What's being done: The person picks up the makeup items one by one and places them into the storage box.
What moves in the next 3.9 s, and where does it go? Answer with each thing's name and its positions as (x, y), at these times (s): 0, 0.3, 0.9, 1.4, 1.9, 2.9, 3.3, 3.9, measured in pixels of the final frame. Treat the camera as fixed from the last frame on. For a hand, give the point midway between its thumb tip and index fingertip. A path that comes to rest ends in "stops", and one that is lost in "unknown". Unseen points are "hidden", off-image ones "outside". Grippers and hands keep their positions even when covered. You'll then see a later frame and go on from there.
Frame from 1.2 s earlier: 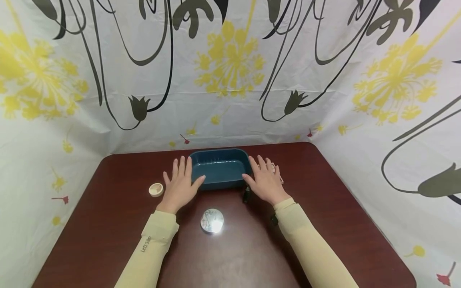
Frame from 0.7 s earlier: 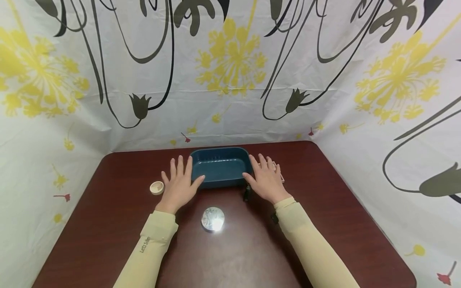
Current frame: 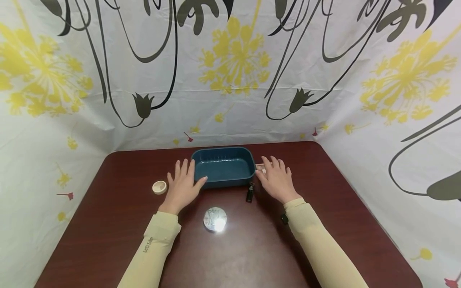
eyeshadow palette: (267, 174) (267, 174) (267, 174) (263, 172) (262, 173) (263, 166) (261, 164) (253, 160)
right hand: (264, 164) (269, 167) (268, 169) (268, 171) (268, 173) (272, 164) (271, 161) (264, 159)

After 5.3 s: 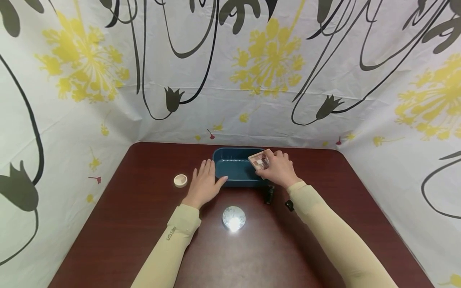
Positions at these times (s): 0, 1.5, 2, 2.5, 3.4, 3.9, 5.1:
eyeshadow palette: (261, 162) (251, 166) stops
right hand: (264, 163) (253, 167) (252, 169) (251, 170) (254, 168) (254, 168) (258, 164)

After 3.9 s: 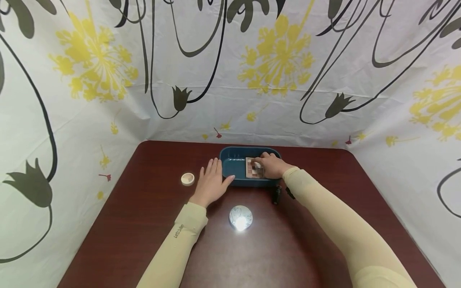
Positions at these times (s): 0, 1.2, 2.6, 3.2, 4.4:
right hand: (261, 167) (266, 164) (277, 173) (281, 189) (280, 199)

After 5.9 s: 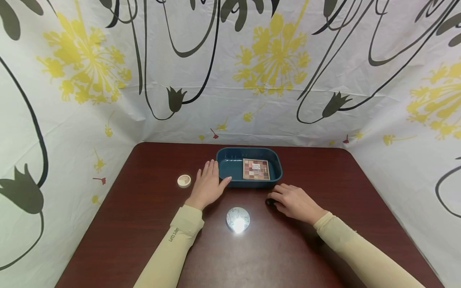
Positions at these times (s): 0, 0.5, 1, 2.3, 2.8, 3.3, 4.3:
small black bottle: (272, 201) (271, 198) (270, 193) (258, 174) (257, 172) (256, 171) (257, 176)
right hand: (275, 202) (275, 201) (272, 196) (260, 176) (259, 174) (259, 173) (261, 177)

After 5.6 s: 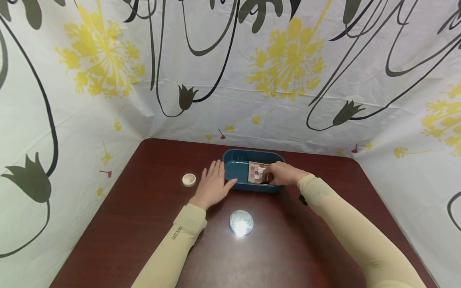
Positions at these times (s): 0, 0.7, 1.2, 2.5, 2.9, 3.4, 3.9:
right hand: (269, 183) (269, 182) (270, 181) (268, 178) (270, 174) stops

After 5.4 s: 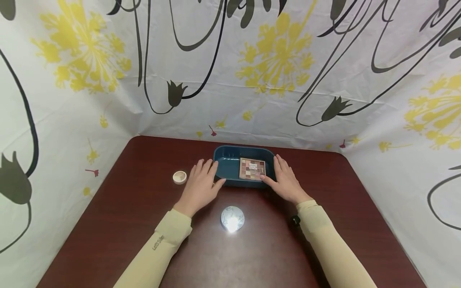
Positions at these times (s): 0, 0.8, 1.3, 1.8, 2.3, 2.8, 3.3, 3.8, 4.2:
round silver compact: (233, 218) (233, 218) (233, 218) (233, 218) (233, 218) (234, 218) (235, 218) (236, 215) (236, 207)
left hand: (224, 172) (241, 198) (247, 215) (251, 221) (252, 223) (252, 222) (251, 223) (250, 217) (251, 209)

